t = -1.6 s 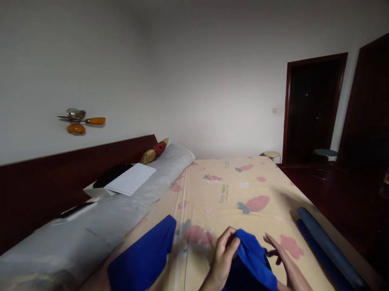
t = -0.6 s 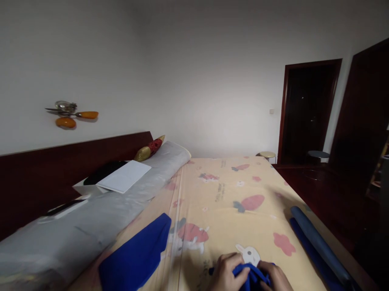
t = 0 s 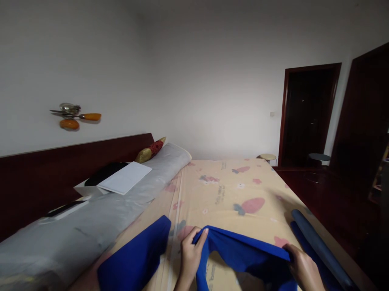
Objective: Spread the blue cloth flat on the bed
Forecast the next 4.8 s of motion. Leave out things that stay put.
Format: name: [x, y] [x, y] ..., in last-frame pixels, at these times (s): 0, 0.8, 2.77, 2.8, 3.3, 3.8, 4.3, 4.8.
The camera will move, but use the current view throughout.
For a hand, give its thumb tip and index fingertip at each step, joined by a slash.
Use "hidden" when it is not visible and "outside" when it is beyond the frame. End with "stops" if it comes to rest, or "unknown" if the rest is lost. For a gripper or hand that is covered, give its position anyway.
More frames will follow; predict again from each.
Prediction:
blue cloth: [243, 252] [238, 256] [229, 260] [229, 261] [223, 255] [228, 267] [243, 269] [243, 278]
left hand: [207, 230]/[204, 238] [187, 227]/[179, 239] [160, 224]/[158, 225] unknown
right hand: [293, 259]/[282, 252] [312, 251]/[303, 236] [304, 245]/[297, 240] [304, 244]/[298, 238] [314, 258]/[312, 252] [316, 251]/[317, 255] [325, 250]/[325, 251] [320, 256]/[321, 261]

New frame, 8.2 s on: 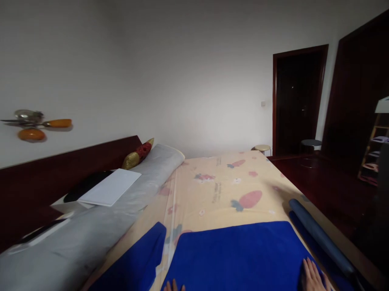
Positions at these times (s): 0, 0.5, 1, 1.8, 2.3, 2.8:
blue cloth: [238, 260] [239, 259] [239, 257] [238, 251] stops

